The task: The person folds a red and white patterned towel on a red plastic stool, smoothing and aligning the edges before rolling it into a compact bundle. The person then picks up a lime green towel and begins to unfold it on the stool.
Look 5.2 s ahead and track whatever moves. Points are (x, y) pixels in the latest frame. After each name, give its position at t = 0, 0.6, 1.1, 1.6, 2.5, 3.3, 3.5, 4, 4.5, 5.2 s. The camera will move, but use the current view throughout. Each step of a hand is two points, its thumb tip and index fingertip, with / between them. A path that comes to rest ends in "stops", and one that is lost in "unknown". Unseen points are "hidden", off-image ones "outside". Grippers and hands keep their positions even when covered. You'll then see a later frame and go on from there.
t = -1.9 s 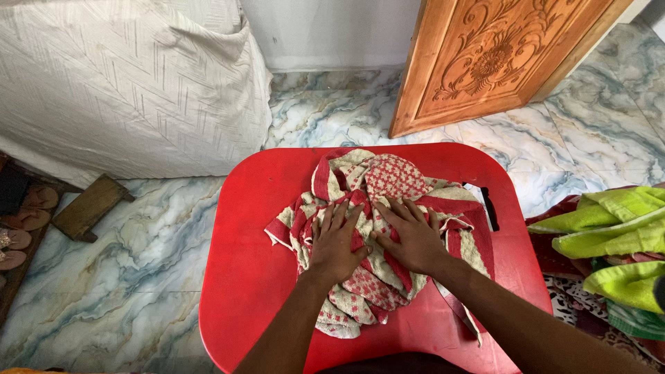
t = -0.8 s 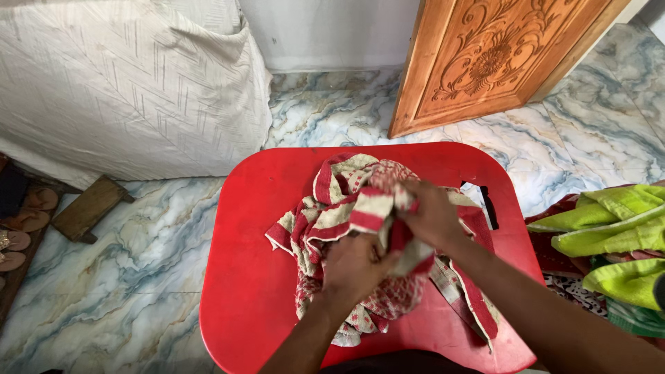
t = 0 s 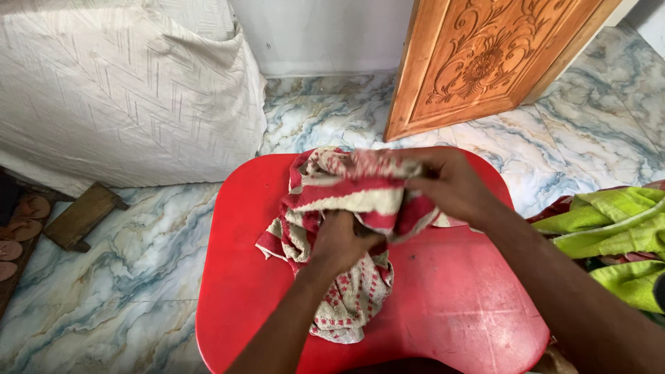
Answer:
red and white patterned towel: (353, 208) (362, 214) (364, 215) (372, 157) (367, 187) (367, 183) (367, 184) (377, 196) (374, 197) (394, 205)
left hand: (384, 239)/(369, 214) (364, 231)/(368, 236) (361, 191)/(366, 191) (342, 135)/(352, 135) (288, 157)/(311, 150) (353, 186)/(375, 187) (334, 178)/(365, 181) (320, 172)/(322, 179) (344, 199)/(360, 203) (399, 185)/(414, 179)
right hand: (405, 185)/(392, 161) (396, 220)/(441, 208) (397, 231)/(416, 206) (414, 183)/(412, 169) (466, 146)/(455, 152) (376, 238)/(386, 194) (404, 204)/(397, 198) (466, 190)/(453, 195) (410, 223)/(392, 204) (413, 215)/(397, 166)

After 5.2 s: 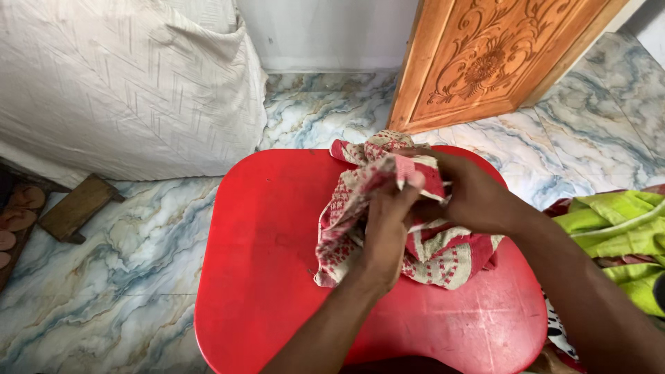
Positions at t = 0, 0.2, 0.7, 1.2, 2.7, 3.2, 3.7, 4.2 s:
red and white patterned towel: (400, 203) (405, 201) (406, 199) (390, 195) (352, 209) (365, 202) (362, 214) (370, 236)
left hand: (407, 182)/(421, 177) (344, 190)/(377, 189) (331, 196)/(330, 196) (363, 189)/(391, 191) (253, 248)/(260, 234) (304, 245)/(301, 241) (254, 243)/(258, 230) (280, 257)/(262, 225)
right hand: (419, 213)/(403, 164) (450, 178)/(436, 156) (495, 147)/(497, 152) (408, 212)/(393, 180) (403, 258)/(410, 219) (432, 214)/(438, 184) (453, 280)/(438, 270) (444, 326)/(449, 311)

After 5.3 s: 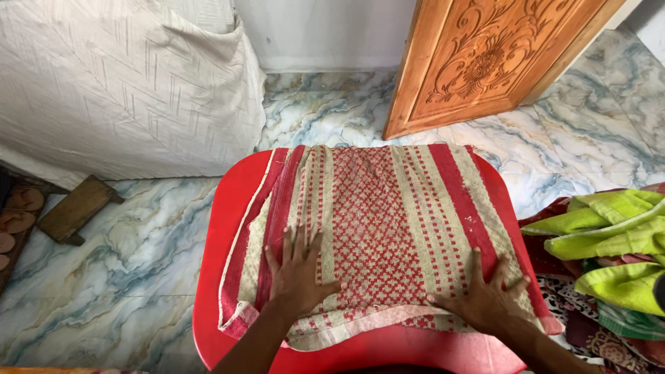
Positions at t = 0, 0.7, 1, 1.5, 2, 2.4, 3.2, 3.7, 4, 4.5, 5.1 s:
red and white patterned towel: (374, 237) (374, 242) (373, 244) (372, 238) (373, 241) (370, 237) (372, 230) (371, 215) (369, 218) (376, 249) (373, 221)
left hand: (348, 287)/(316, 230) (311, 271)/(260, 227) (285, 235)/(268, 206) (294, 213)/(251, 162) (342, 283)/(317, 237) (322, 324)/(305, 278) (328, 358)/(341, 293) (279, 267)/(292, 253) (277, 295)/(286, 256) (247, 344)/(272, 305) (263, 221)/(262, 225)
right hand: (431, 300)/(478, 250) (422, 295)/(448, 225) (424, 304)/(454, 230) (430, 313)/(462, 237) (427, 302)/(456, 229) (428, 315)/(439, 262) (463, 312)/(444, 279) (466, 269)/(447, 239) (452, 289)/(440, 244) (527, 319)/(499, 311) (454, 263)/(437, 236)

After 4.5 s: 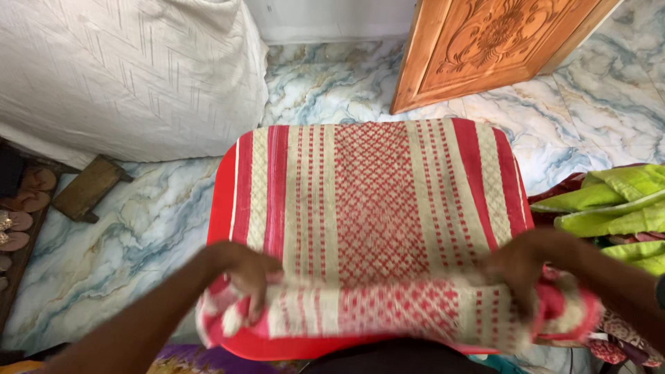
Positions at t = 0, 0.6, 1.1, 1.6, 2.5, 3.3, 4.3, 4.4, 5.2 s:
red and white patterned towel: (379, 229) (377, 200) (368, 198) (378, 198) (375, 199) (359, 218) (351, 216) (362, 212) (371, 200)
left hand: (252, 317)/(276, 281) (266, 199)/(266, 202) (307, 242)/(280, 208) (273, 240)/(233, 225) (217, 253)/(211, 257) (217, 290)/(209, 290) (216, 288)/(200, 279) (222, 285)/(218, 257) (282, 247)/(251, 212)
right hand: (530, 301)/(502, 291) (459, 244)/(442, 216) (461, 250)/(478, 187) (416, 260)/(426, 209) (418, 268)/(426, 212) (270, 231)/(269, 224) (254, 250)/(245, 228) (260, 255)/(255, 228) (386, 234)/(397, 190)

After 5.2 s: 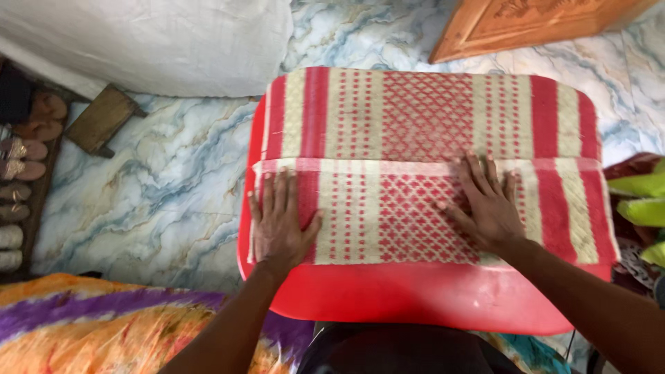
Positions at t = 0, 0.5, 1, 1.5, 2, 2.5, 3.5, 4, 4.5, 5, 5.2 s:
red and white patterned towel: (428, 168) (424, 176) (425, 175) (429, 167) (423, 163) (423, 181) (418, 174) (413, 168) (411, 167) (430, 170) (426, 169)
left hand: (320, 213)/(289, 172) (312, 217)/(279, 177) (392, 220)/(355, 179) (385, 252)/(360, 188) (290, 236)/(309, 200) (277, 250)/(287, 241) (263, 202)/(241, 199) (264, 206)/(248, 187) (254, 195)/(251, 180) (324, 197)/(322, 170) (350, 210)/(333, 171)
right hand: (441, 208)/(458, 159) (526, 240)/(555, 192) (532, 208)/(565, 169) (471, 270)/(479, 207) (498, 239)/(459, 203) (511, 272)/(487, 264) (477, 196)/(459, 166) (337, 167)/(335, 160) (371, 196)/(370, 181) (389, 221)/(385, 187) (407, 225)/(415, 184)

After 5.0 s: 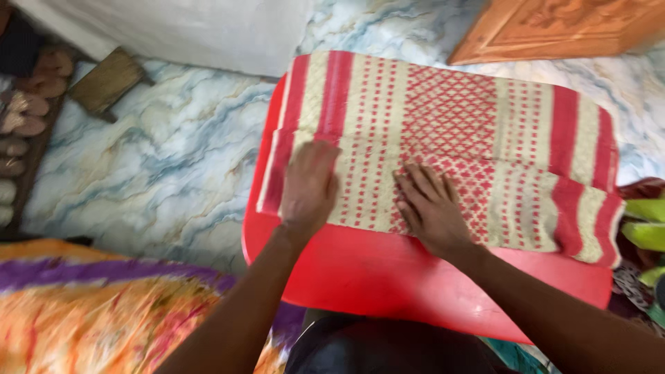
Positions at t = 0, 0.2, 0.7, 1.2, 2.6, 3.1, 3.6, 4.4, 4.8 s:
red and white patterned towel: (445, 156) (439, 156) (429, 155) (426, 153) (430, 150) (431, 151) (425, 151) (430, 145) (427, 201)
left hand: (336, 174)/(338, 147) (361, 190)/(347, 151) (390, 190)/(396, 140) (502, 237)/(527, 149) (497, 151)/(498, 152) (482, 210)/(458, 156) (372, 186)/(342, 135) (303, 197)/(354, 174) (337, 287)/(356, 262)
right hand: (398, 205)/(397, 171) (414, 211)/(426, 171) (583, 209)/(618, 210) (614, 200)/(635, 191) (589, 237)/(596, 194) (557, 208)/(576, 181) (523, 217)/(551, 172) (512, 237)/(473, 188) (524, 317)/(475, 273)

